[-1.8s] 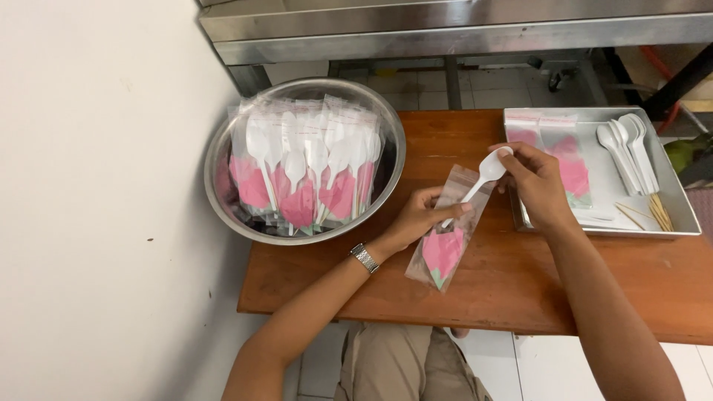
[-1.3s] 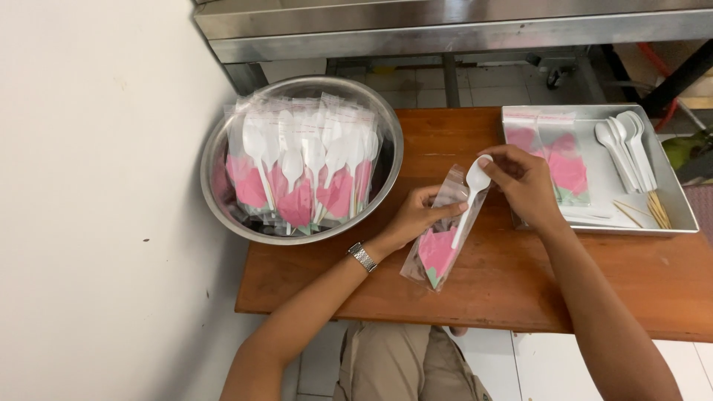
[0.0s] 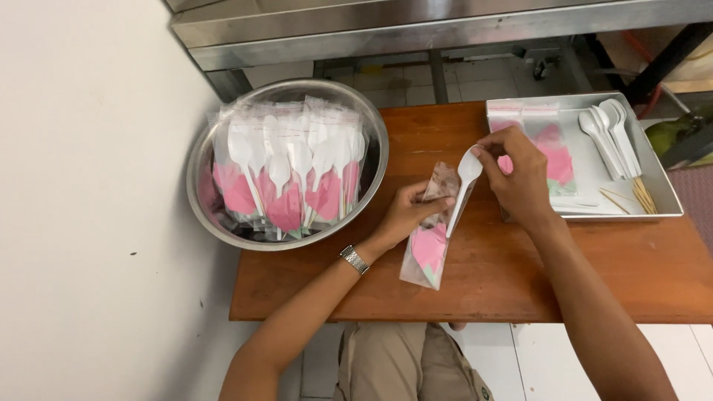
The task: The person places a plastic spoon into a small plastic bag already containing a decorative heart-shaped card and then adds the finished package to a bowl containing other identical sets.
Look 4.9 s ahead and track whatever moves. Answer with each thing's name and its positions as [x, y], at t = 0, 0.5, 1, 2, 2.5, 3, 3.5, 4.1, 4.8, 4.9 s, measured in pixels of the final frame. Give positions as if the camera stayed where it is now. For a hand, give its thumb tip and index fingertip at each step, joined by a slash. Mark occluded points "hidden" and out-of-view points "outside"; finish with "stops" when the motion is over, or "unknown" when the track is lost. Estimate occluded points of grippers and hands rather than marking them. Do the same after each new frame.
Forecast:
clear plastic bag with pink heart card: [431, 227] [435, 219] [441, 216] [432, 224] [430, 216] [433, 220] [440, 218] [440, 223] stops
white plastic spoon: [463, 188] [465, 187] [466, 180] [434, 221] [428, 220] [431, 225] [439, 223] [437, 225] [435, 229] [436, 231]
wooden toothpick: hidden hidden hidden hidden hidden hidden [617, 160] [471, 165] [468, 185] [469, 191]
left hand: [453, 202]/[452, 189] [452, 200]/[449, 180] [453, 199]/[451, 183] [450, 197]/[447, 186] [437, 181]/[440, 181] [442, 188]/[444, 185] [441, 189]/[444, 187] [452, 195]/[448, 184] [453, 198]/[451, 185] [455, 201]/[453, 188]
right hand: [473, 146]/[480, 143] [478, 145]/[485, 143] [489, 138]/[496, 136] [463, 164]/[467, 181] [612, 177]/[612, 171] [603, 201]/[599, 189] [629, 162]/[608, 159] [489, 150]/[490, 142] [473, 180]/[470, 181] [477, 185]/[473, 187]

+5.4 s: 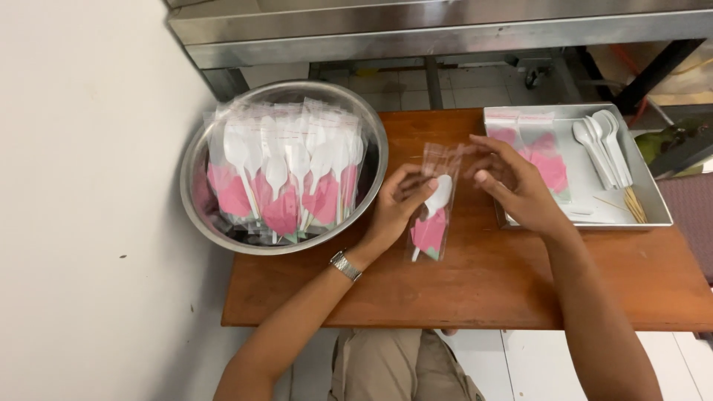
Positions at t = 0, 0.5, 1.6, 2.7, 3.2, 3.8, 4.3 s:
clear plastic bag with pink heart card: [435, 204] [442, 182] [216, 76] [239, 170] stops
white plastic spoon: [431, 214] [440, 186] [217, 83] [238, 175] stops
clear plastic bag with pink heart card: hidden hidden hidden [510, 160] [513, 158] [426, 216] [433, 219]
left hand: [436, 184]/[432, 173] [441, 185]/[438, 162] [210, 79]/[196, 62] [441, 215]/[444, 207] [441, 210]/[446, 207] [429, 183]/[427, 176] [430, 192]/[434, 187]
right hand: [479, 176]/[473, 137] [469, 180]/[469, 175] [513, 149]/[480, 163] [513, 177]/[527, 163] [524, 163]/[534, 156] [449, 195]/[443, 187] [597, 144]/[598, 147]

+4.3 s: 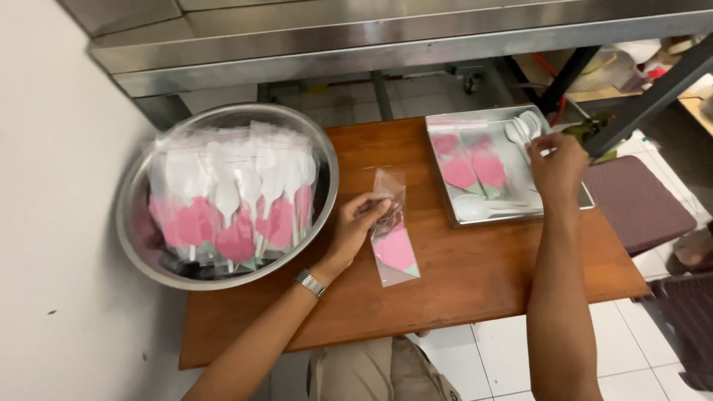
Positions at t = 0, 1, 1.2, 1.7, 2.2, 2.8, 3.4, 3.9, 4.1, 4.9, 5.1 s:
clear plastic bag with pink heart card: [393, 229] [391, 230] [391, 231] [392, 230] [401, 240] [396, 248] [400, 237] [405, 215] stops
white plastic spoon: [490, 207] [490, 207] [490, 207] [494, 209] [515, 153] [450, 166] [416, 196] [430, 178] [431, 177] [426, 188] [426, 187]
left hand: [388, 204]/[391, 198] [391, 200]/[392, 195] [391, 198]/[390, 194] [389, 204]/[392, 201] [398, 216]/[402, 207] [403, 220]/[397, 215] [396, 207]/[392, 200] [409, 241]/[398, 189] [407, 240]/[392, 184] [405, 238]/[396, 189] [402, 232]/[393, 188]
right hand: [530, 143]/[532, 147] [477, 207]/[477, 194] [481, 211]/[480, 199] [488, 200]/[483, 200] [522, 130]/[521, 126] [467, 148]/[478, 153] [427, 177]/[432, 165] [447, 159]/[453, 149] [449, 158]/[455, 147] [440, 169]/[438, 159] [439, 167]/[441, 146]

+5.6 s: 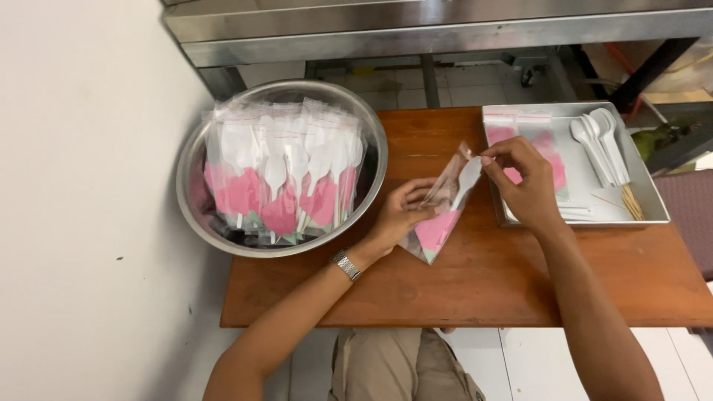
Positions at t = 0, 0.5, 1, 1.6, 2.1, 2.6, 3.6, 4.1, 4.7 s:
clear plastic bag with pink heart card: [440, 208] [436, 205] [439, 214] [432, 213] [440, 207] [445, 222] [442, 216] [457, 190] [450, 187]
white plastic spoon: [459, 195] [446, 202] [444, 216] [436, 215] [441, 212] [444, 229] [445, 218] [454, 198] [450, 191]
left hand: [441, 213]/[437, 179] [436, 208]/[435, 179] [441, 209]/[440, 189] [438, 200]/[431, 192] [438, 201]/[434, 194] [447, 217]/[442, 204] [443, 212]/[439, 199] [449, 207]/[442, 196] [443, 196]/[436, 185]
right hand: [485, 159]/[485, 152] [470, 168]/[471, 157] [474, 173]/[478, 187] [601, 202]/[605, 194] [611, 189]/[596, 194] [523, 157]/[529, 141] [496, 180]/[471, 159] [473, 192]/[475, 184] [466, 191]/[465, 184]

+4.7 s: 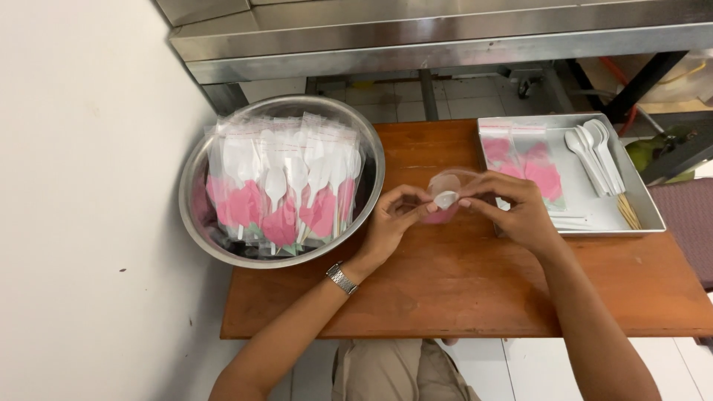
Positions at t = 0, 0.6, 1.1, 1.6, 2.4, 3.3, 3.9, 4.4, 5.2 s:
clear plastic bag with pink heart card: [444, 198] [444, 200] [440, 199] [449, 194] [446, 197] [449, 199] [448, 202] [442, 196] [252, 147]
white plastic spoon: [444, 203] [442, 204] [439, 203] [444, 198] [445, 201] [445, 204] [446, 203] [441, 203] [249, 149]
left hand: [438, 207]/[431, 196] [437, 203]/[429, 193] [436, 205]/[427, 197] [439, 202]/[433, 192] [442, 209]/[434, 203] [443, 209]/[437, 195] [442, 206]/[437, 200] [430, 204]/[427, 195] [265, 138]/[236, 96]
right hand: [460, 202]/[459, 195] [458, 203]/[457, 198] [450, 206]/[453, 200] [466, 190]/[462, 188] [451, 200]/[458, 171] [462, 190]/[463, 187] [466, 193]/[466, 185] [492, 167]/[474, 170] [502, 155]/[483, 169]

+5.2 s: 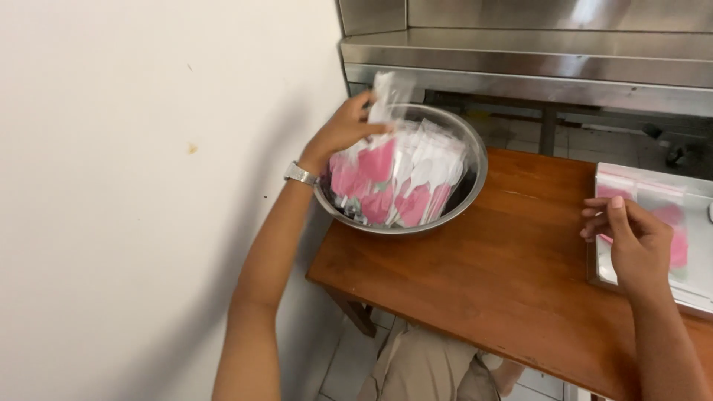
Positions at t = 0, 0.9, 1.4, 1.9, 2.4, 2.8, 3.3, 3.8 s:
clear plastic bag with pink heart card: [381, 131] [358, 166] stops
white plastic spoon: [379, 133] [358, 165] stops
clear plastic bag with pink heart card: hidden [615, 220] [618, 220] [623, 207] [593, 194] [505, 245] [506, 250] [510, 250]
left hand: [393, 127]/[379, 92] [533, 247]/[524, 245] [546, 259]/[548, 257] [544, 270]/[550, 260] [545, 241]/[546, 219] [523, 209]/[532, 214] [543, 225]/[541, 229] [531, 228]/[535, 225]
right hand: [614, 196]/[589, 206] [636, 226]/[648, 223] [607, 237]/[644, 221] [627, 226]/[652, 211] [625, 216]/[661, 188] [578, 223]/[579, 217] [630, 286]/[639, 277] [639, 268]/[642, 261]

